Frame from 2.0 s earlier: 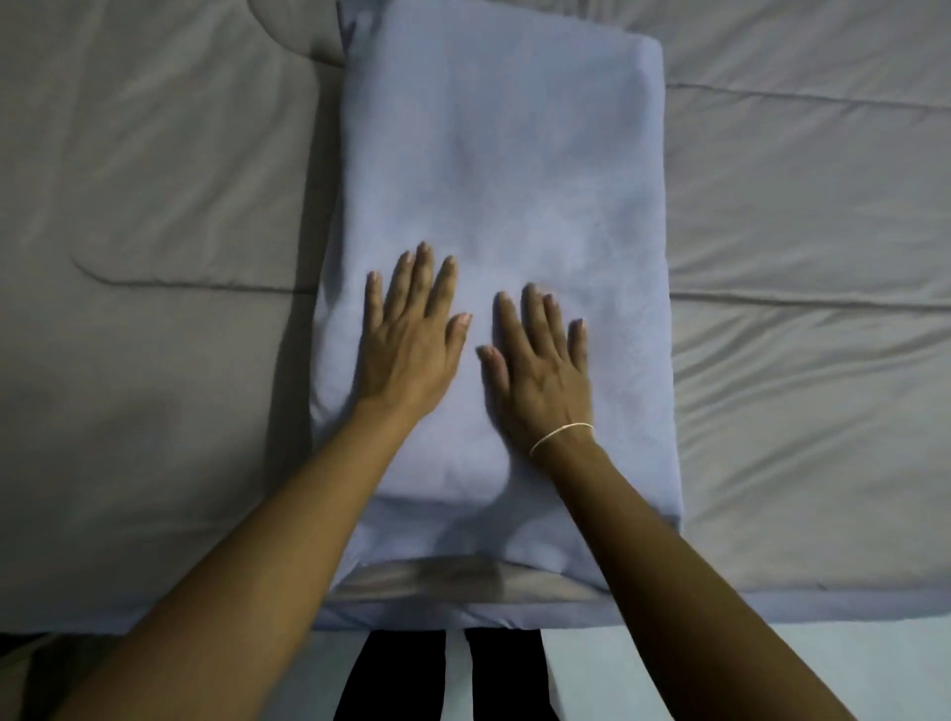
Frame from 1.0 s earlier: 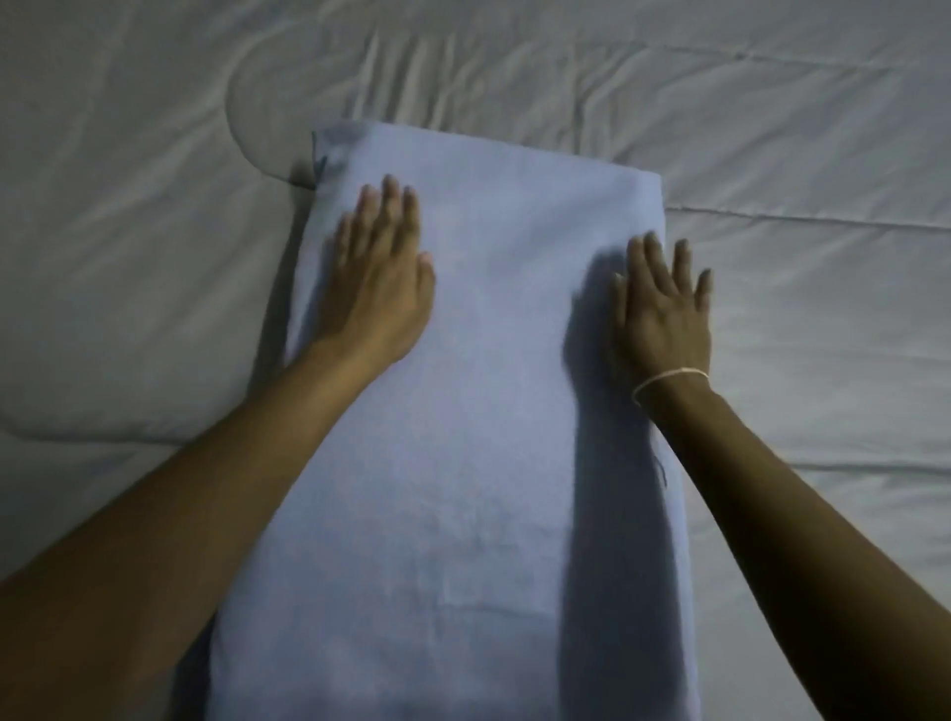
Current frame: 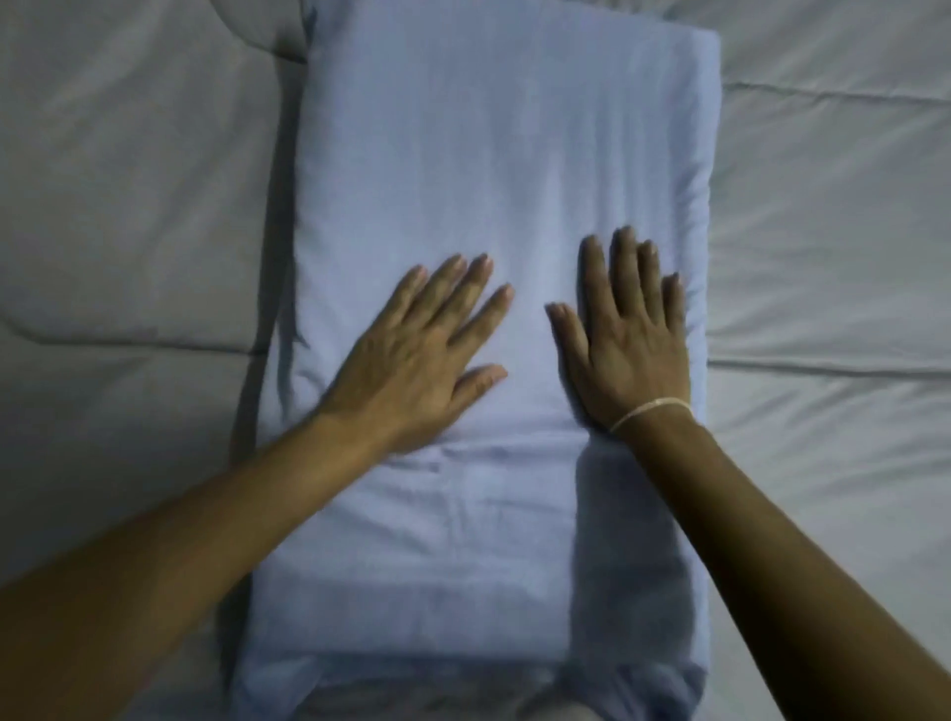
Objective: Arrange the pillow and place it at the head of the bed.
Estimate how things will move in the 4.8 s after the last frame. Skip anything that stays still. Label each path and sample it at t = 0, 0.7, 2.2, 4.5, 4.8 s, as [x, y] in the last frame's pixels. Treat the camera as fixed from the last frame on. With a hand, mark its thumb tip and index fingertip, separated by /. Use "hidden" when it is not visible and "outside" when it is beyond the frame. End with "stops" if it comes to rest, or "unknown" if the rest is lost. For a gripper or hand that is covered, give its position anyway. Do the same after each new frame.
lavender pillow: [493, 297] [493, 297] [495, 343] outside outside
left hand: [498, 361]/[497, 286] [455, 503]/[452, 421] [370, 373]/[338, 356] outside unknown
right hand: [561, 308]/[600, 245] [531, 525]/[568, 452] [613, 394]/[688, 384] outside unknown

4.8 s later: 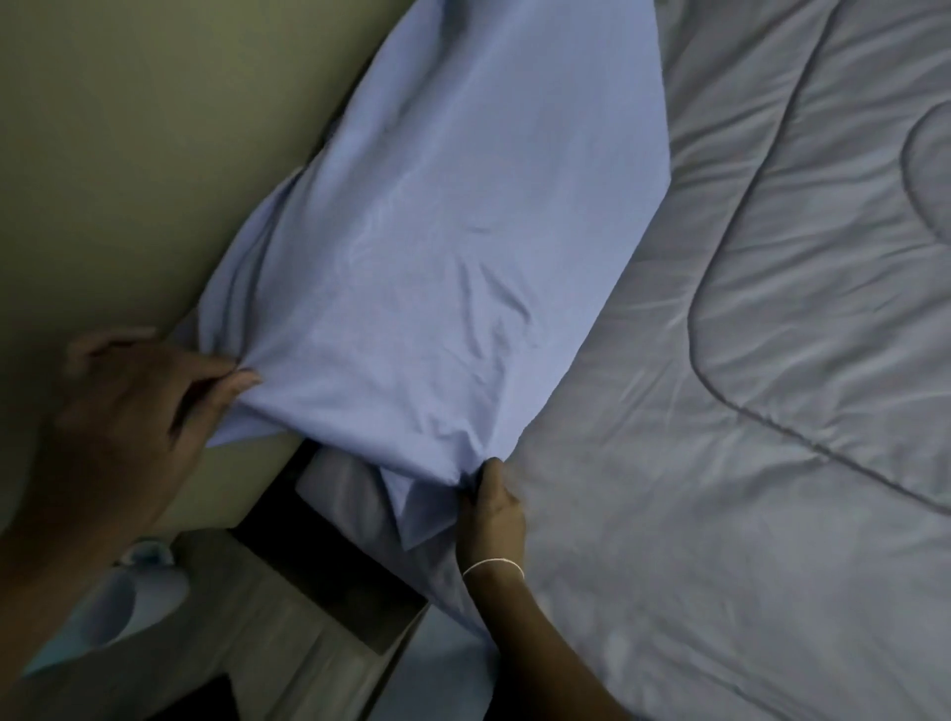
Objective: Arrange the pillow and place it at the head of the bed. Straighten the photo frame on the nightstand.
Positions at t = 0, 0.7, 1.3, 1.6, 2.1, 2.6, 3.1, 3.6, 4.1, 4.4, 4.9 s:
left hand: [255, 370]/[260, 384] [492, 300]/[519, 234] [495, 378]/[525, 345] [454, 385]/[502, 332] [530, 186]/[552, 94] [501, 232]/[519, 139] [668, 512]/[611, 414] unknown

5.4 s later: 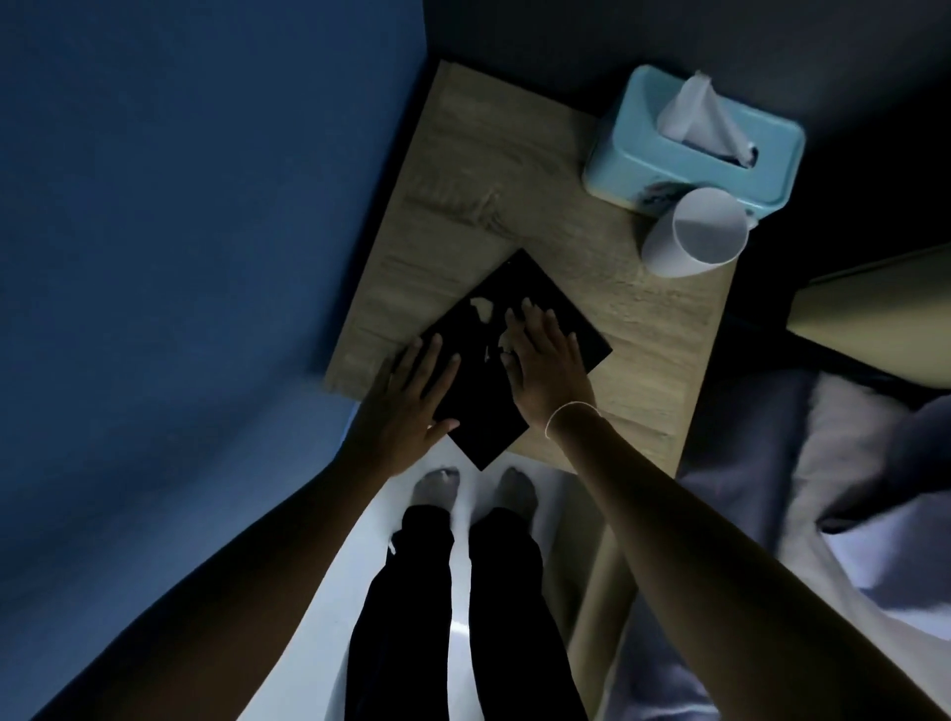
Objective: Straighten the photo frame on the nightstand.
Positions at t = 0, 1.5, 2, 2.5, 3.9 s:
black-backed photo frame: [498, 358] [539, 340] [530, 335] [539, 342] [616, 211]
left hand: [456, 423]/[451, 356] [523, 369]/[538, 346] [494, 362]/[505, 349] [538, 361]/[539, 349] [546, 216]/[530, 103]
right hand: [508, 352]/[512, 306] [576, 293]/[576, 273] [567, 272]/[587, 269] [591, 286]/[604, 266] [722, 239]/[772, 195]

